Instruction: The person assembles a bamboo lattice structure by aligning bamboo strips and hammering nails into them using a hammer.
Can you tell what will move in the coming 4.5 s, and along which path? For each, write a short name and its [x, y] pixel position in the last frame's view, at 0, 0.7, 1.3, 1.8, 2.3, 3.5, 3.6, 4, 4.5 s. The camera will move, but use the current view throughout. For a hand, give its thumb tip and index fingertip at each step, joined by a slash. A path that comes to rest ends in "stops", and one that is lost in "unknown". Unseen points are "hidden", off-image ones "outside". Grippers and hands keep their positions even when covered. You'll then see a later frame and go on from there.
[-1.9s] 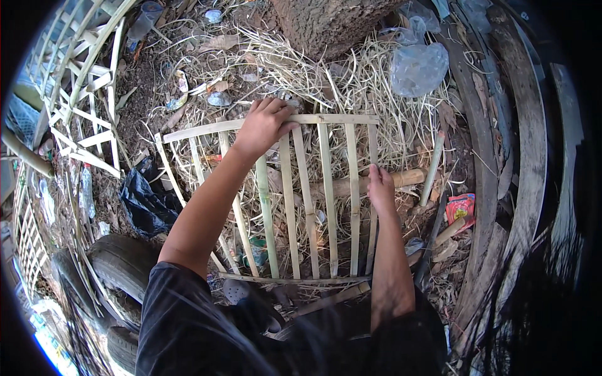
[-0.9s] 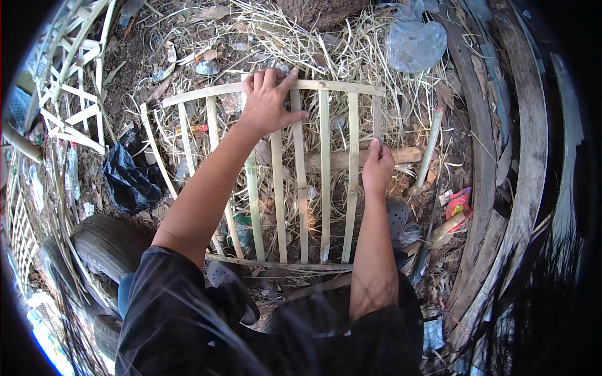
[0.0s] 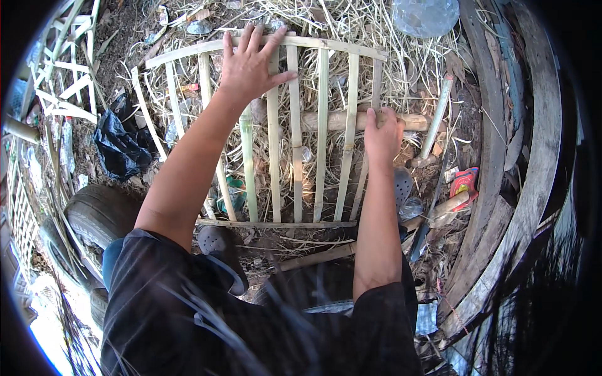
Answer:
small metal nail: hidden hidden hidden hidden hidden hidden hidden [197, 221] [184, 216]
left hand: [296, 74]/[285, 27] [295, 82]/[258, 27] [295, 81]/[255, 31] [291, 83]/[254, 24] [132, 116]/[122, 93] [213, 246]/[212, 246] [215, 252]/[216, 254] [193, 225]/[190, 220] [196, 219]/[193, 215]
right hand: [371, 112]/[386, 111] [350, 151]/[358, 131] [283, 111]/[297, 98] [286, 119]/[305, 94] [467, 241]/[484, 218] [505, 245]/[504, 231] [502, 250]/[506, 231] [504, 238]/[512, 227] [500, 250]/[509, 237]

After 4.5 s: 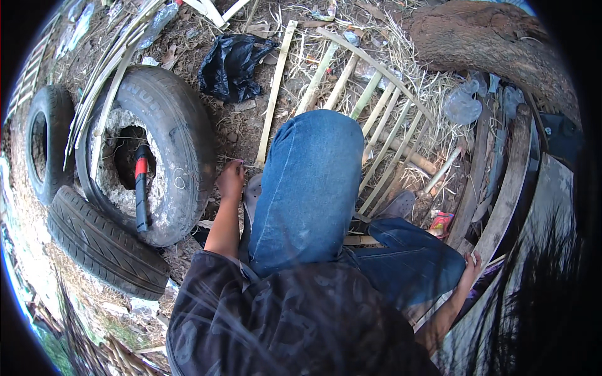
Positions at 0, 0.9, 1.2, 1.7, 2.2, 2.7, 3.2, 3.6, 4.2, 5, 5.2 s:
hammer with bamboo handle: [440, 173] [440, 173] [440, 173] [440, 173] [440, 173] [440, 173] [440, 173] [440, 173] [440, 173] [432, 207] [443, 209]
small metal nail: [231, 158] hidden hidden [286, 41] [390, 94] [389, 84] [393, 84] [395, 85] [392, 83] [396, 88] [395, 88]
left hand: [242, 167]/[241, 162] [230, 158]/[228, 158] [222, 144]/[221, 143] [287, 49]/[286, 48] [388, 95]/[386, 92] [389, 85]/[388, 81] [391, 84]/[391, 81] [393, 85]/[395, 81] stops
right hand: [470, 255]/[475, 252] [463, 251]/[469, 248] [463, 250]/[466, 246] [461, 248]/[464, 242] [452, 245]/[457, 239] [440, 260]/[448, 246] [431, 266]/[437, 255] [426, 278]/[436, 262] [427, 240]/[431, 228] [445, 217]/[446, 217] [447, 226]/[451, 226]

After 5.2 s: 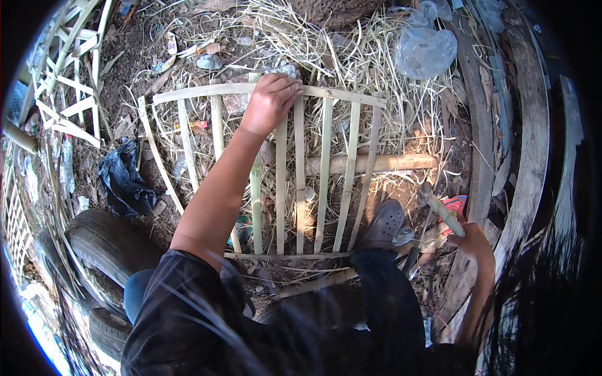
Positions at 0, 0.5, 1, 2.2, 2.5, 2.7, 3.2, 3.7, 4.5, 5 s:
hammer with bamboo handle: [445, 215] [355, 128] [338, 127] [339, 124] [345, 125] [347, 122] [335, 128] [343, 122] [335, 125] [347, 129]
left hand: [299, 92]/[299, 85] [302, 94]/[303, 87] [300, 97]/[302, 87] [304, 97]/[304, 89] [304, 94]/[304, 87] [305, 95]/[304, 88] [300, 97]/[301, 89] [296, 98]/[272, 62] [300, 104]/[263, 60] [301, 102]/[262, 60]
right hand: [454, 237]/[460, 234] [360, 162]/[363, 175] [339, 156]/[343, 168] [339, 153]/[343, 167] [339, 151]/[343, 161] [340, 148]/[343, 160] [334, 157]/[336, 168] [338, 155]/[338, 165] [335, 159]/[341, 167] [342, 164]/[347, 171]

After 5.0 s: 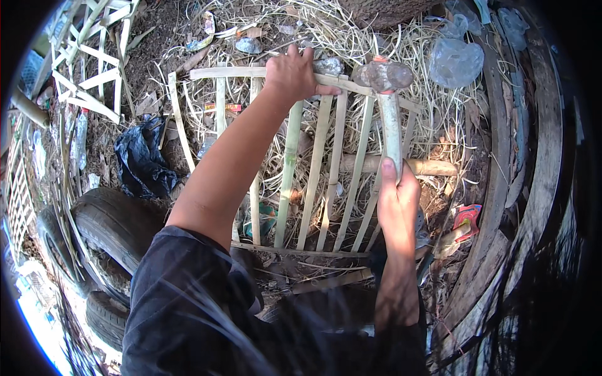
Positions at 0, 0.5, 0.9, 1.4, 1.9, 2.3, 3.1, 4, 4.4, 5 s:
hammer with bamboo handle: [390, 124] [417, 164] [452, 246] [461, 251] [457, 248] [455, 248] [455, 245] [380, 131] stops
small metal nail: hidden hidden hidden [342, 58] [347, 81] stops
left hand: [339, 95]/[301, 50] [340, 72]/[326, 64] [330, 68]/[335, 68] [337, 64]/[341, 61] [344, 81]/[344, 76] [344, 86]/[347, 79] [341, 88]/[348, 79] [343, 89]/[347, 81] [342, 90]/[346, 83] [342, 90]/[342, 86]
right hand: [383, 158]/[382, 167] [423, 195]/[420, 206] [449, 269]/[441, 278] [457, 270]/[445, 281] [454, 269]/[443, 282] [452, 269]/[441, 282] [449, 264]/[442, 275] [368, 157]/[363, 162] stops

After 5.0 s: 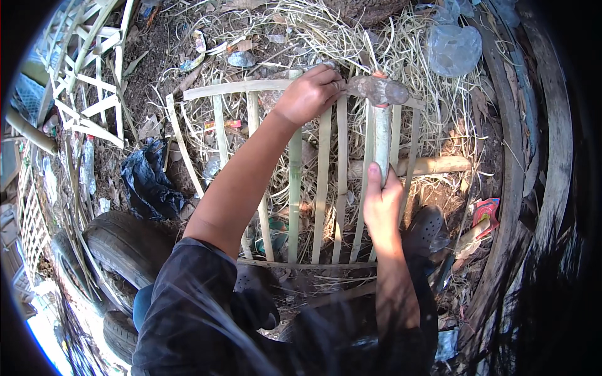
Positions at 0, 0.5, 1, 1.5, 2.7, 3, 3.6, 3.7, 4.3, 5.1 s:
hammer with bamboo handle: [382, 134] [384, 136] [376, 132] [375, 128] [411, 149] [411, 152] [378, 129] [376, 129] [374, 122] [388, 125]
right hand: [369, 162]/[369, 167] [370, 161]/[368, 166] [366, 161]/[366, 166] [371, 158]/[373, 164] [403, 182]/[396, 191] [403, 184]/[395, 196] [374, 157]/[374, 163] [374, 156]/[375, 162] [377, 151]/[384, 161] [386, 158]/[386, 165]

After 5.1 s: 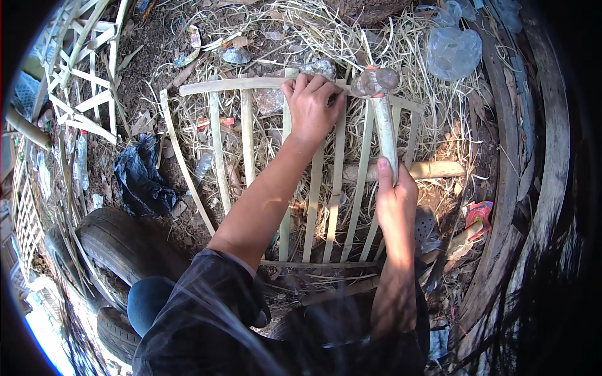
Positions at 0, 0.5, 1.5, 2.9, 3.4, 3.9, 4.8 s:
hammer with bamboo handle: [385, 127] [389, 130] [399, 123] [392, 113] [401, 109] [407, 98] [396, 108]
left hand: [342, 94]/[336, 94] [341, 99]/[339, 102] [343, 98]/[338, 98] [345, 96]/[342, 96] [345, 94]/[344, 90] [348, 94]/[345, 93] [329, 99]/[290, 61]
right hand: [381, 160]/[381, 167] [385, 163]/[385, 169] [397, 153]/[396, 153] [405, 144]/[407, 147] [405, 144]/[405, 150] [414, 135]/[417, 142] [405, 140]/[408, 152]

